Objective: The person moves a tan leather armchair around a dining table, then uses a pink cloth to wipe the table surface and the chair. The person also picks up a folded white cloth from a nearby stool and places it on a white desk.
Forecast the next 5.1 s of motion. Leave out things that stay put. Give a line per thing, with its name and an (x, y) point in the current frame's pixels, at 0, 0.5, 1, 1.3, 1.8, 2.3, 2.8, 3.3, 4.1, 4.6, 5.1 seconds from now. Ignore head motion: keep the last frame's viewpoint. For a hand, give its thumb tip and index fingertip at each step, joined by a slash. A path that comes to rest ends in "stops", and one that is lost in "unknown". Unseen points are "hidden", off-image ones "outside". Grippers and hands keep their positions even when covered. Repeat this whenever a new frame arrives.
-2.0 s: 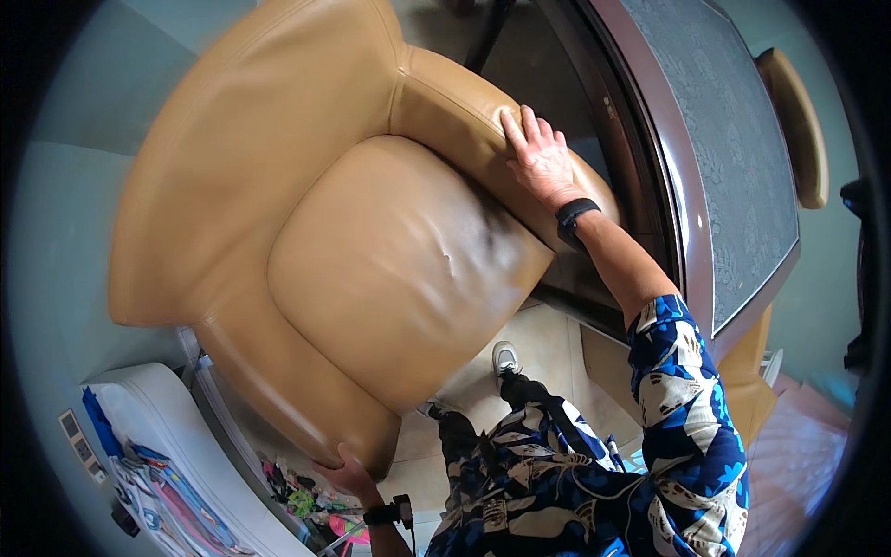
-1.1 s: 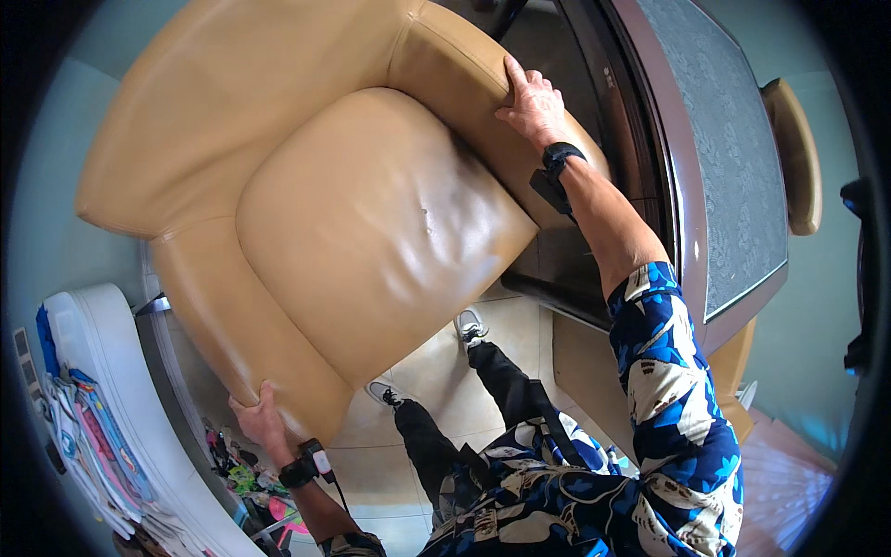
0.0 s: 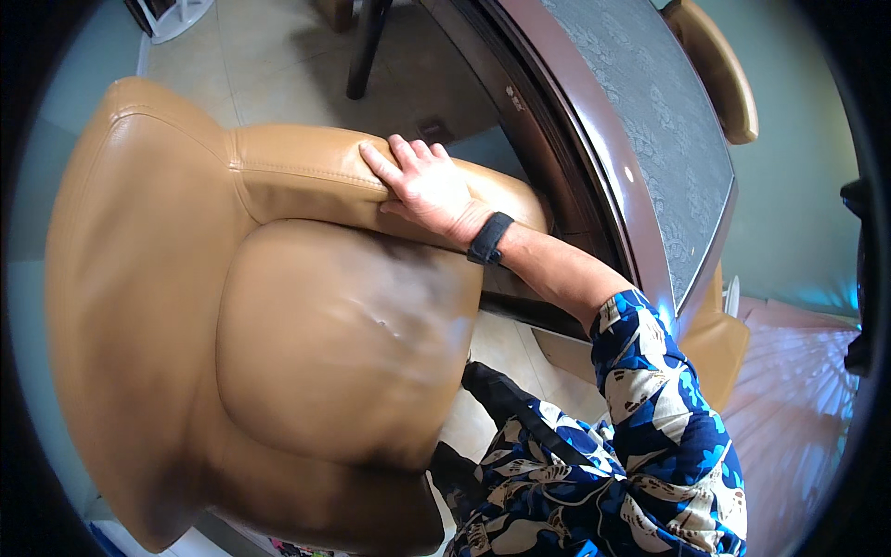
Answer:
tan leather armchair: (278, 320) (293, 330) (303, 316) (298, 335) (313, 332) (313, 351) (318, 358) (316, 312) (319, 316) (320, 304) (319, 326)
left hand: (331, 539)/(332, 524) (300, 492)/(267, 513) (291, 505)/(256, 523) (321, 507)/(293, 522) (331, 507)/(313, 514) (364, 523)/(346, 532) (395, 536)/(385, 534) (379, 464)/(368, 464) (373, 440)/(366, 439) (398, 453)/(405, 454) (211, 443)/(182, 426)
right hand: (394, 206)/(368, 148) (408, 177)/(394, 115) (403, 179)/(387, 126) (382, 214)/(364, 152) (377, 181)/(360, 127) (374, 201)/(348, 155) (338, 193)/(301, 149) (417, 271)/(396, 233) (470, 453)/(457, 423) (482, 415)/(489, 413) (480, 408)/(488, 406)

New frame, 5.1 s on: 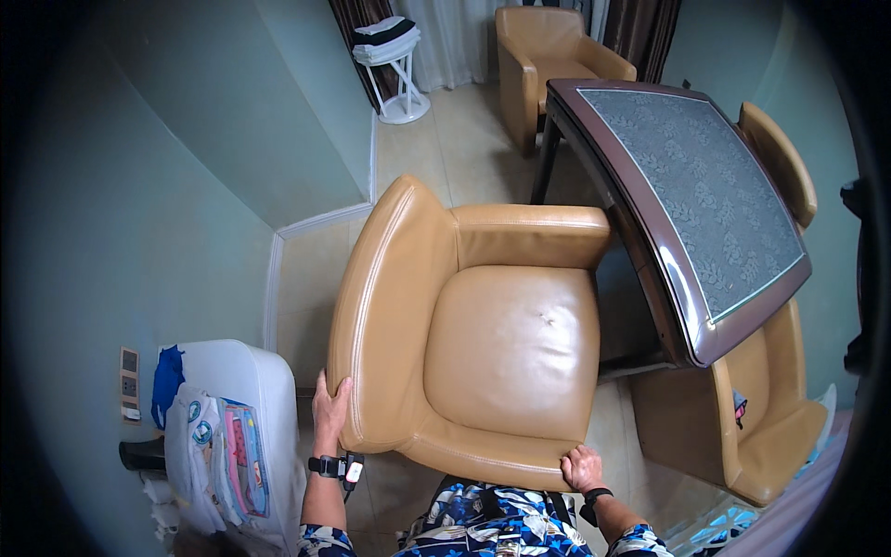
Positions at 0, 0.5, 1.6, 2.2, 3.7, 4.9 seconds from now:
tan leather armchair: (466, 341) (468, 343) (486, 319) (480, 324) (476, 335) (486, 308)
left hand: (349, 381)/(327, 367) (356, 379)/(335, 368) (332, 403)/(345, 405) (350, 390)/(327, 371) (356, 415)/(321, 395) (392, 398)/(352, 381)
right hand: (564, 459)/(571, 460) (582, 456)/(587, 455) (621, 451)/(618, 464) (616, 443)/(616, 453) (631, 443)/(607, 445) (648, 410)/(639, 409)

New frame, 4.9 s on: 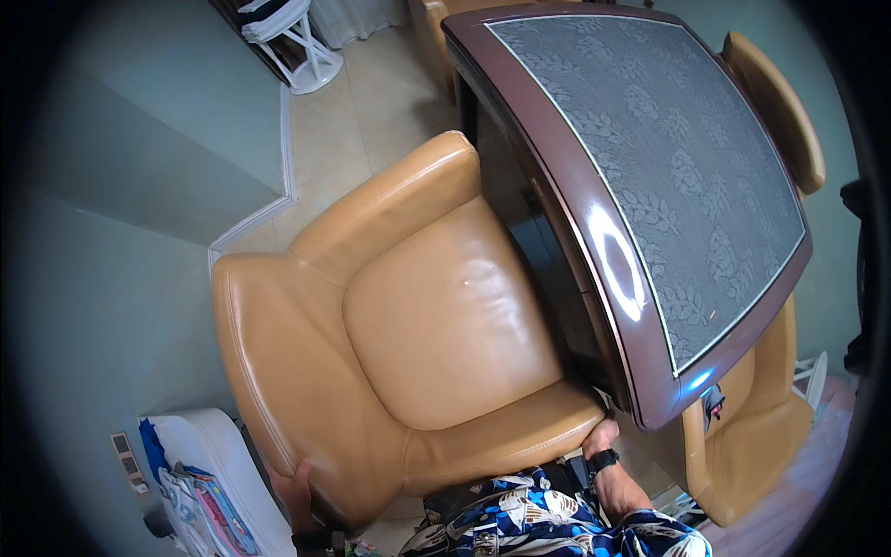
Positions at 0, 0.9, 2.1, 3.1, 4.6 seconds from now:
tan leather armchair: (397, 334) (388, 358) (418, 341) (390, 348) (389, 336)
left hand: (307, 465)/(272, 449) (317, 435)/(287, 407) (287, 371)/(255, 336) (331, 413)/(263, 391) (315, 460)/(274, 449)
right hand: (608, 411)/(599, 408) (597, 407)/(589, 406) (571, 429)/(585, 443) (620, 367)/(598, 372) (598, 392)/(595, 397)

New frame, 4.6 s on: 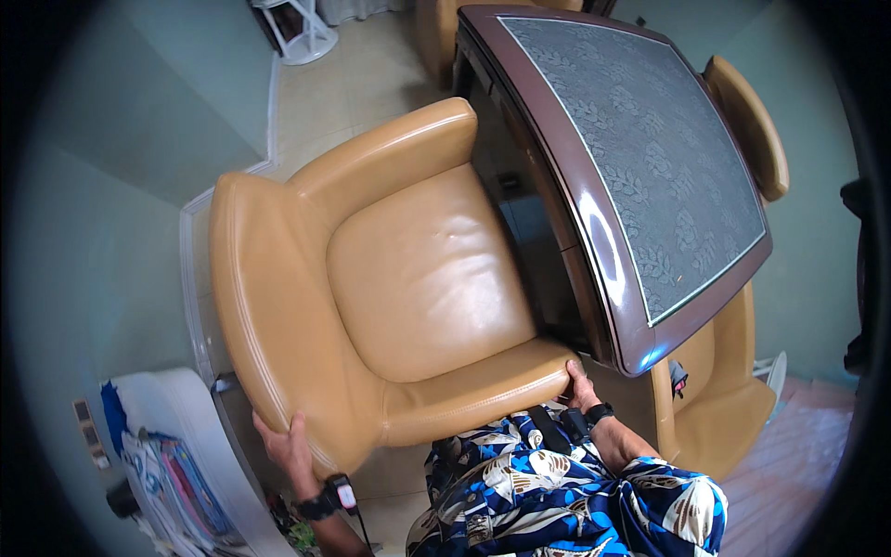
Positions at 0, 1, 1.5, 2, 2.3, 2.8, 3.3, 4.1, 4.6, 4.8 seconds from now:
tan leather armchair: (376, 290) (367, 272) (364, 288) (383, 283) (369, 291) (331, 312) (307, 318) (338, 263) (342, 265) (364, 277)
left hand: (295, 415)/(251, 405) (292, 373)/(250, 367) (294, 376)/(249, 371) (282, 376)/(243, 366) (293, 385)/(256, 374) (318, 369)/(266, 364) (332, 404)/(283, 361) (238, 256)/(229, 236) (259, 230)/(236, 205) (258, 228)/(243, 205)
right hand: (569, 359)/(564, 367) (571, 322)/(560, 331) (525, 326)/(531, 322) (522, 343)/(531, 345) (533, 339)/(540, 342) (350, 292)/(353, 257) (252, 292)/(266, 224) (245, 319)/(251, 248) (301, 426)/(309, 356) (306, 431)/(331, 376)

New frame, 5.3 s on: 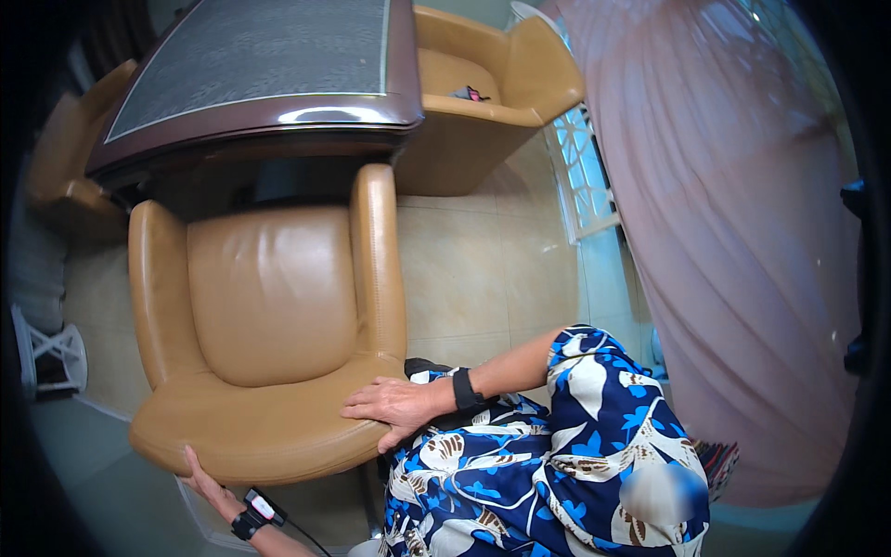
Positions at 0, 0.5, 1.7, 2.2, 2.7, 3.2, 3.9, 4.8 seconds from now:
tan leather armchair: (271, 334) (279, 323) (270, 343) (278, 339) (260, 354) (252, 377) (256, 395) (231, 422)
left hand: (185, 445)/(176, 453) (177, 446)/(173, 452) (144, 443)/(124, 442) (138, 427)/(134, 421) (147, 458)/(144, 454) (190, 512)/(189, 511) (198, 526)/(199, 526) (232, 546)/(235, 545)
right hand: (387, 449)/(344, 410) (380, 454)/(338, 415) (391, 473)/(336, 449) (397, 452)/(344, 427) (385, 450)/(327, 432) (398, 423)/(330, 419) (366, 416)/(320, 428) (326, 379)/(271, 405)

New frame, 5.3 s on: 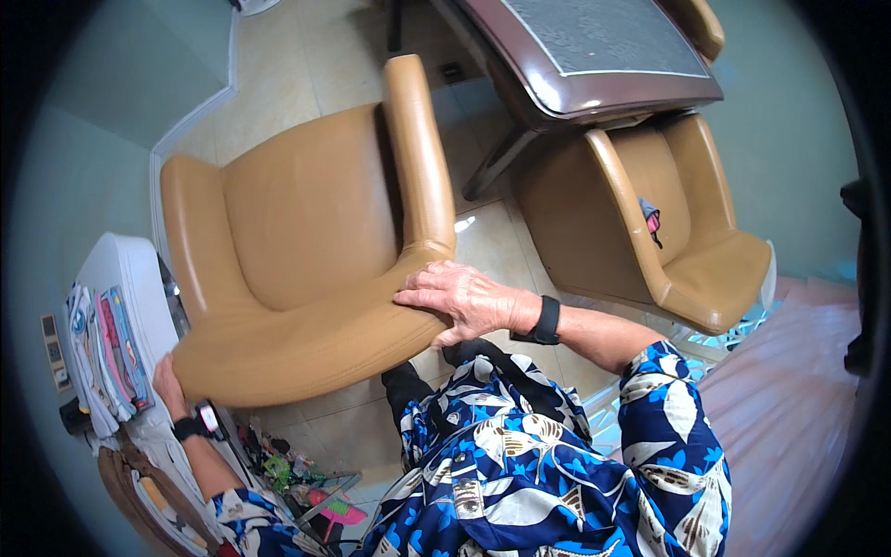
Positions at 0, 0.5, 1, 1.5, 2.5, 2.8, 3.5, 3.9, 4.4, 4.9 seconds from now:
tan leather armchair: (309, 251) (299, 283) (299, 288) (322, 296) (350, 307) (354, 340) (415, 340) (423, 328) (429, 314) (452, 318)
left hand: (167, 356)/(173, 357) (189, 400)/(194, 399) (188, 389)/(189, 389) (193, 425)/(197, 425) (234, 443)/(233, 439) (262, 460)/(257, 455) (229, 426)/(225, 420) (221, 434)/(213, 425) (216, 402)/(215, 395) (221, 417)/(230, 408)
right hand: (433, 346)/(399, 300) (415, 295)/(405, 288) (420, 269)/(406, 270) (449, 311)/(432, 326) (511, 270)/(487, 275) (526, 261)/(494, 278) (551, 363)/(526, 362) (529, 433)/(520, 418) (530, 424)/(522, 402) (538, 423)/(543, 415)

